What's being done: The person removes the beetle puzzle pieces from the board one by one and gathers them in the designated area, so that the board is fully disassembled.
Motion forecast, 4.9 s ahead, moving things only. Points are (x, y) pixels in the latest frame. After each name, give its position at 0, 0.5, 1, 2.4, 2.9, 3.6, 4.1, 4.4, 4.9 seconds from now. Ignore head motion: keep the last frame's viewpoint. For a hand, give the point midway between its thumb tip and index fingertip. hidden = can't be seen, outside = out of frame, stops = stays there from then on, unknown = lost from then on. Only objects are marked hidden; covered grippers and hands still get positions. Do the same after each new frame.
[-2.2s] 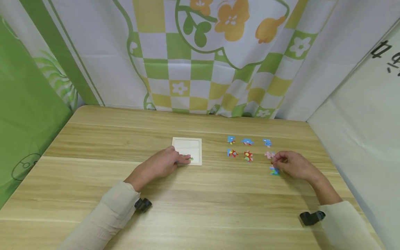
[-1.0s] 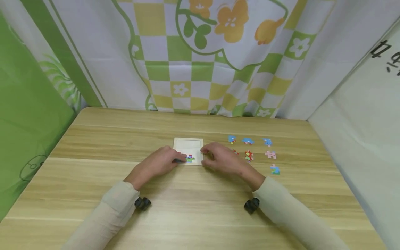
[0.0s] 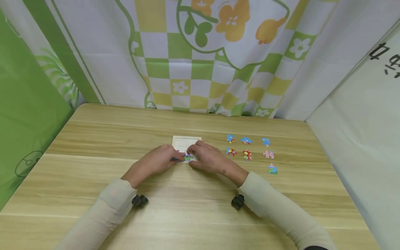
green and purple puzzle piece: (187, 158) (186, 157) (186, 158) (185, 157) (189, 156) (210, 156) (230, 158) (239, 160) (247, 166)
right hand: (192, 158) (192, 159) (192, 159) (191, 154) (195, 152) (216, 152) (236, 154) (245, 156) (253, 162)

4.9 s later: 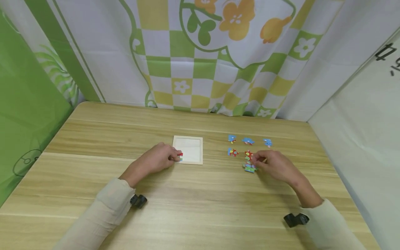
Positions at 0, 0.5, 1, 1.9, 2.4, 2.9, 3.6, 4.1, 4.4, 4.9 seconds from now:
right hand: (255, 163) (254, 166) (254, 166) (246, 165) (218, 163) (195, 157) (186, 156) (185, 157) (185, 157) (185, 154)

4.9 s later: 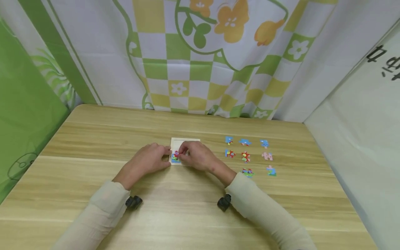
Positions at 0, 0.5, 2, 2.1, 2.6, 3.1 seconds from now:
blue, green and red corner puzzle piece: (176, 158) (176, 158) (224, 164) (225, 165) (229, 167) (230, 167)
right hand: (182, 155) (182, 154) (230, 160) (231, 161) (234, 163) (235, 163)

